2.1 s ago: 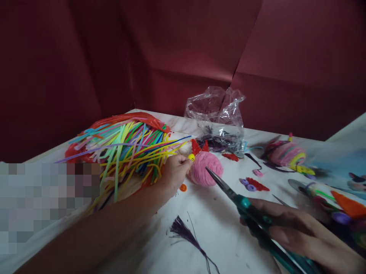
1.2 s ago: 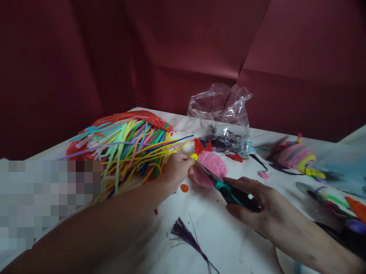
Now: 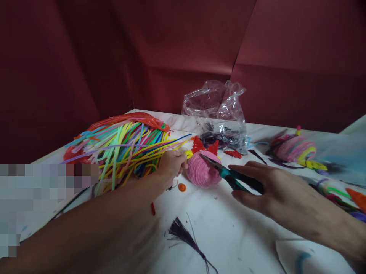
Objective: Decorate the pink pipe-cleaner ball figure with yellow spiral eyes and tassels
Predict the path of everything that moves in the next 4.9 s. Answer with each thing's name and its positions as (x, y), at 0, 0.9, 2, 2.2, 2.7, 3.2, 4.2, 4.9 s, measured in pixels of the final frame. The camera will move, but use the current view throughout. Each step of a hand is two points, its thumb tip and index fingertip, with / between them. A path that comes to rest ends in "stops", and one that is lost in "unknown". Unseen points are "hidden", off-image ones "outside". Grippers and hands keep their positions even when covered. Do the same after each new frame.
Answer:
teal-handled needle-nose pliers: (226, 174) (221, 169) (218, 165) (219, 165) (222, 168) (224, 167) (229, 171) (231, 169)
yellow pipe-cleaner spiral: (189, 155) (195, 151) (197, 149) (198, 149) (201, 150) (203, 151) (205, 152) (208, 151)
left hand: (186, 158)/(186, 163) (193, 152)/(191, 158) (195, 148)/(193, 155) (195, 147)/(194, 155) (197, 147)/(197, 153) (200, 149)/(198, 156) (202, 150)/(199, 157) (204, 149)/(203, 156)
right hand: (237, 188)/(226, 176) (230, 180)/(218, 166) (224, 174)/(225, 175) (222, 172)/(226, 175) (231, 179)/(230, 180) (228, 176)/(234, 182) (239, 183)/(244, 187) (237, 180)/(247, 187)

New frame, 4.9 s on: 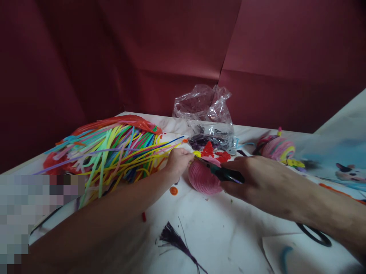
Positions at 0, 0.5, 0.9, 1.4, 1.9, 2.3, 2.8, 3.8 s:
teal-handled needle-nose pliers: (217, 171) (218, 172) (219, 172) (220, 172) (221, 172) (221, 171) (222, 172) (225, 175)
right hand: (223, 181)/(232, 188) (224, 180)/(233, 188) (227, 180)/(229, 186) (224, 180)/(230, 184) (229, 183)/(234, 188) (228, 181)/(231, 183) (231, 182)/(231, 183) (235, 186)/(232, 183)

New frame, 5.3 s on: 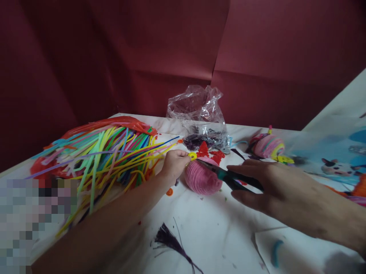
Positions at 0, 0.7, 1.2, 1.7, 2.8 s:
teal-handled needle-nose pliers: hidden (220, 173) (224, 174) (222, 175) (267, 205)

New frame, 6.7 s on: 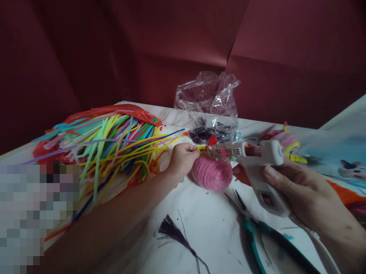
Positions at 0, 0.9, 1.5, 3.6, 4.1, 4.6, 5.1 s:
white hot glue gun: (256, 164) (263, 164) (261, 164) hidden (282, 160) (271, 164) (272, 164)

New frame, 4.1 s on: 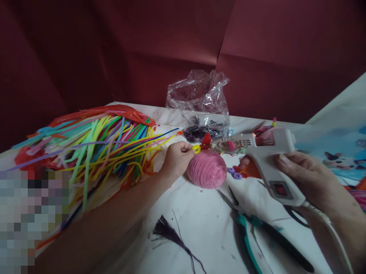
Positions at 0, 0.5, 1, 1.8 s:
white hot glue gun: (268, 156) (258, 160) stops
right hand: (271, 160)/(261, 157) (263, 165)/(255, 163) (261, 162)/(255, 163) (262, 163)/(257, 166)

